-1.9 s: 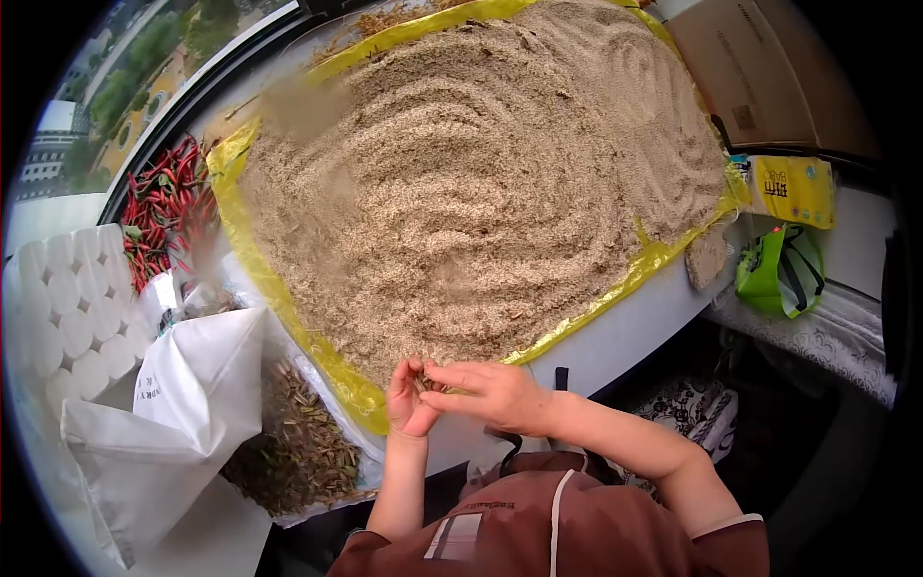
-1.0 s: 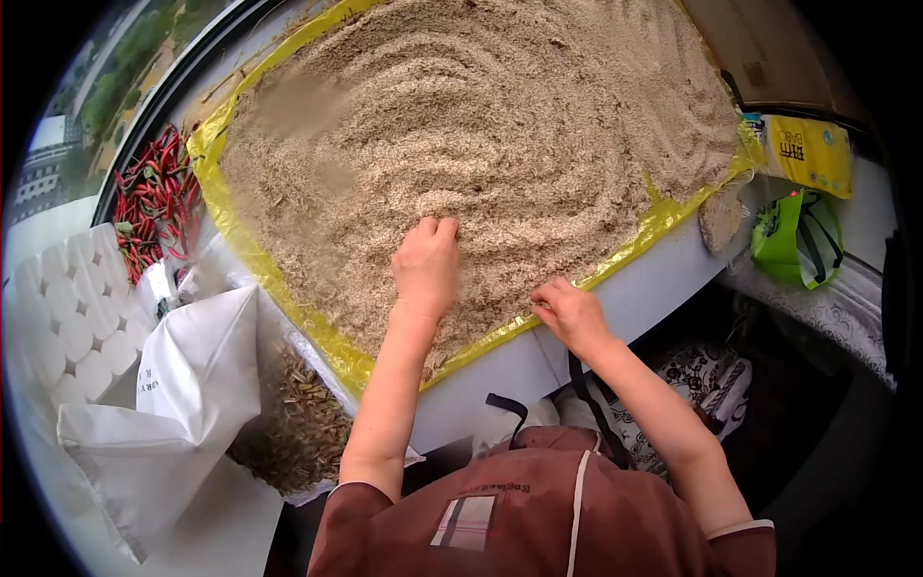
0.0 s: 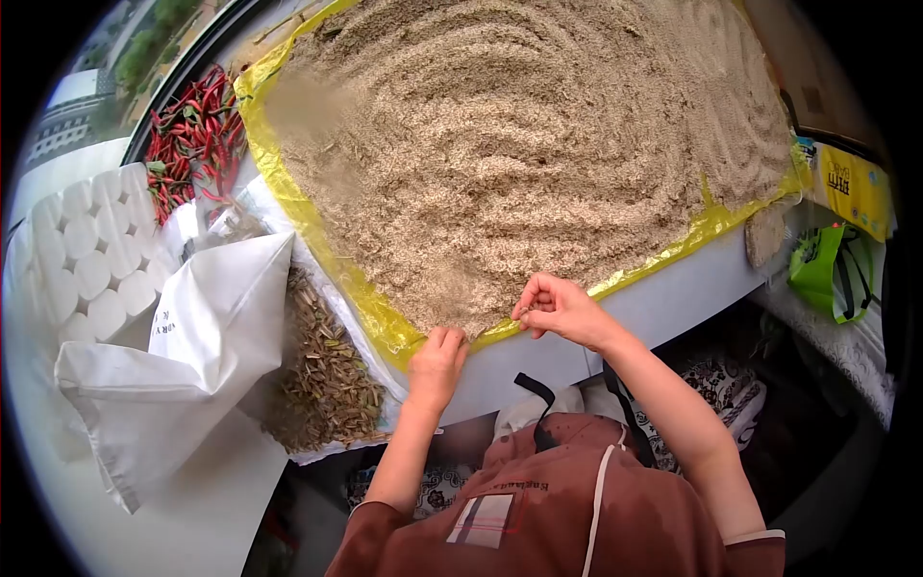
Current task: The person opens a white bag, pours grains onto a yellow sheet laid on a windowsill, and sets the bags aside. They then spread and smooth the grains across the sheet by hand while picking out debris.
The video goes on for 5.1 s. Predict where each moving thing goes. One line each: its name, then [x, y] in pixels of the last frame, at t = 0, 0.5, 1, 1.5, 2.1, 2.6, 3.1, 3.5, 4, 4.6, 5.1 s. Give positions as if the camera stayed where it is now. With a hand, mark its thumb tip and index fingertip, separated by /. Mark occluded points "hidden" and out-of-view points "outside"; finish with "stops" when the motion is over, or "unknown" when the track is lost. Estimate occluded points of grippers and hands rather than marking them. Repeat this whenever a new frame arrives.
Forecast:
pile of pale grains: [522, 140] [522, 140] [522, 140] [522, 140] [522, 140] [522, 140] [555, 79] [546, 78] [532, 62] [538, 70] [547, 59]
left hand: [464, 345]/[461, 338] [481, 339]/[483, 329] [471, 339]/[474, 329] [456, 268]/[453, 248] [476, 250]/[508, 246] [321, 370]/[313, 361] [337, 45]/[322, 21] [365, 40]/[370, 28] outside outside [459, 37]/[464, 25]
right hand: [526, 316]/[529, 305] [555, 297]/[558, 289] [570, 278]/[569, 269] [568, 238]/[567, 232] [503, 299]/[482, 286] [670, 227]/[684, 201] [583, 184]/[587, 147] outside [506, 18]/[492, 3] outside [574, 2]/outside

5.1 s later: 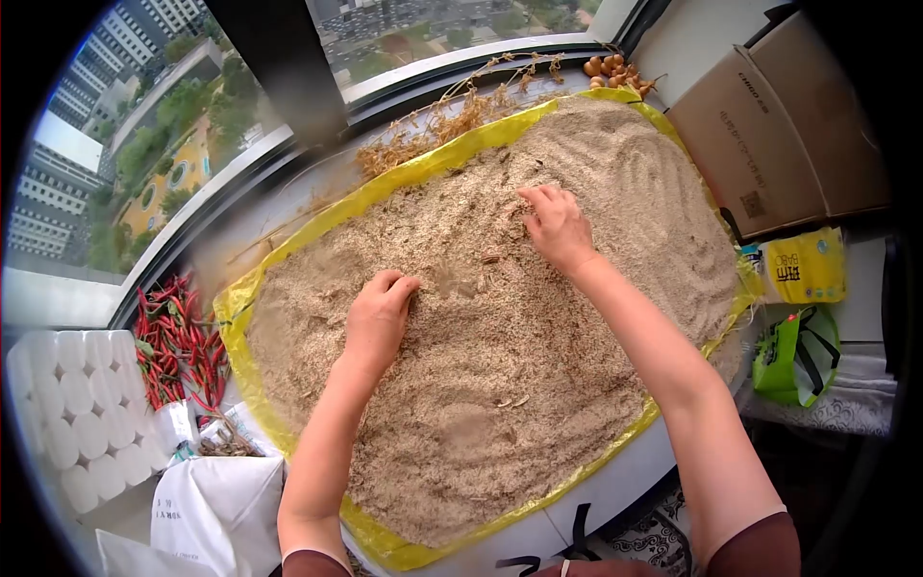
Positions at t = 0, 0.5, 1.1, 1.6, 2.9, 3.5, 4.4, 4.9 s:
pile of pale grains: [493, 310] [489, 317] [479, 324] [481, 325] [484, 336] stops
left hand: [413, 296]/[416, 281] [406, 347]/[414, 330] [396, 357]/[400, 344] [357, 321]/[352, 311] [446, 457]/[447, 448] [434, 402]/[433, 388] [475, 472]/[472, 457] [407, 464]/[408, 451]
right hand: [518, 223]/[515, 199] [499, 322]/[480, 309] [469, 337]/[463, 328] [473, 356]/[468, 351] [490, 427]/[482, 419] [489, 451]/[480, 434] [504, 418]/[483, 432] [478, 439]/[474, 426]

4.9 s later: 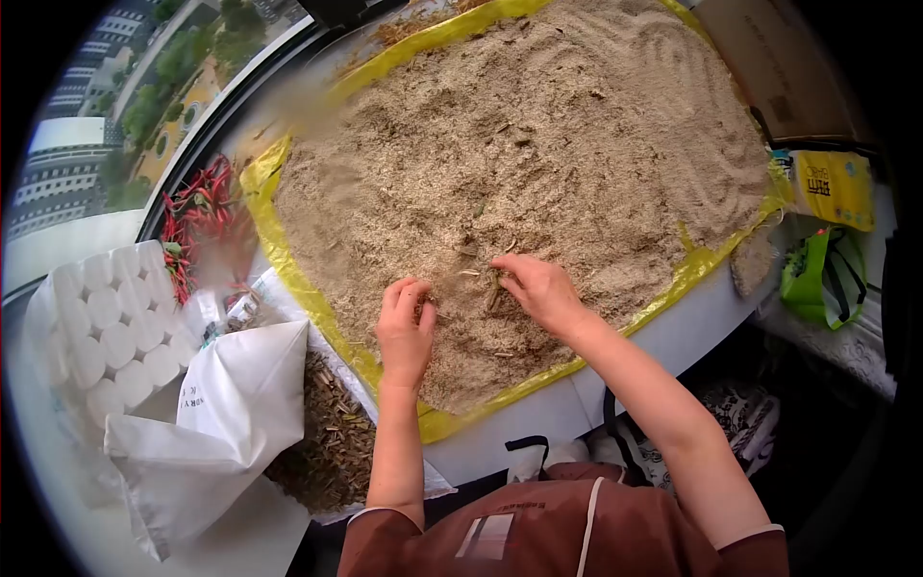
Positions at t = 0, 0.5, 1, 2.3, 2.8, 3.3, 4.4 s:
handful of dried pods and husks: [508, 277] [507, 296] [507, 316] [520, 298] [565, 274] [567, 243] hidden
left hand: [430, 305]/[431, 289] [466, 343]/[459, 331] [454, 341]/[452, 334] [501, 342]/[522, 304] [476, 264]/[488, 236] [448, 277]/[449, 262] [454, 253]/[451, 246]
right hand: [504, 279]/[499, 265] [510, 315]/[487, 298] [501, 317]/[495, 310] [527, 268]/[498, 275] [569, 244]/[550, 248] [566, 249]/[562, 232] [508, 311]/[508, 294]

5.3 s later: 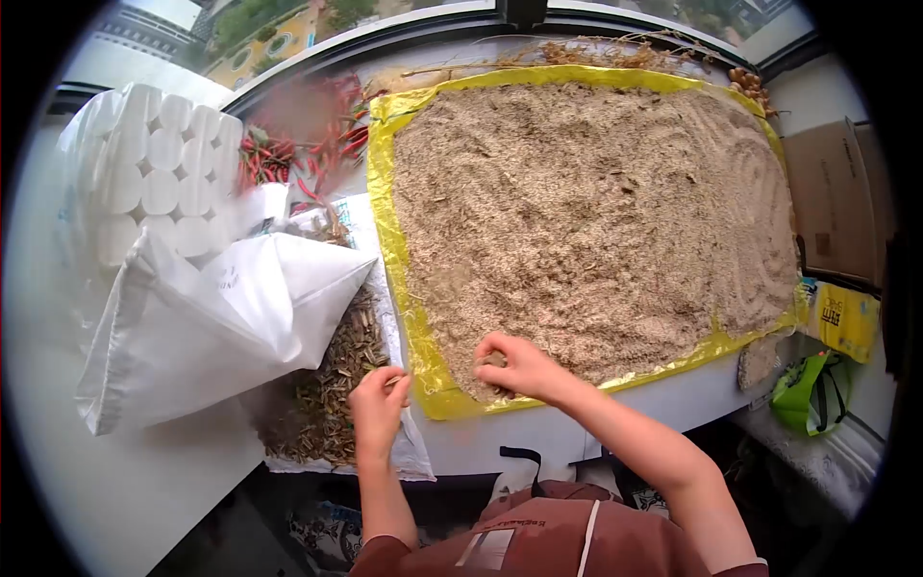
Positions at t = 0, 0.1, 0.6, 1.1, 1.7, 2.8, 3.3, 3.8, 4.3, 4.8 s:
pile of pale grains: [591, 231] [591, 231] [591, 231] [591, 231] [591, 231] [591, 231] [598, 234] [603, 232] [601, 230] [610, 229]
handful of dried pods and husks: [495, 359] [400, 402] hidden hidden hidden hidden hidden hidden hidden hidden
left hand: [407, 380]/[403, 376] [322, 407]/[311, 396] [495, 281]/[498, 265] [517, 215]/[508, 191] [445, 204]/[434, 182] [566, 226]/[560, 211] [518, 253]/[520, 261] [393, 392]/[379, 371] [541, 285]/[523, 234] [521, 260]/[528, 248]
right hand: [475, 372]/[479, 364] [394, 413]/[390, 387] [578, 240]/[574, 229] [625, 191]/[629, 180] [660, 214]/[660, 228] [651, 333]/[649, 323] [574, 342]/[555, 333] [651, 317]/[676, 285] [571, 279]/[582, 234] [600, 268]/[589, 247]

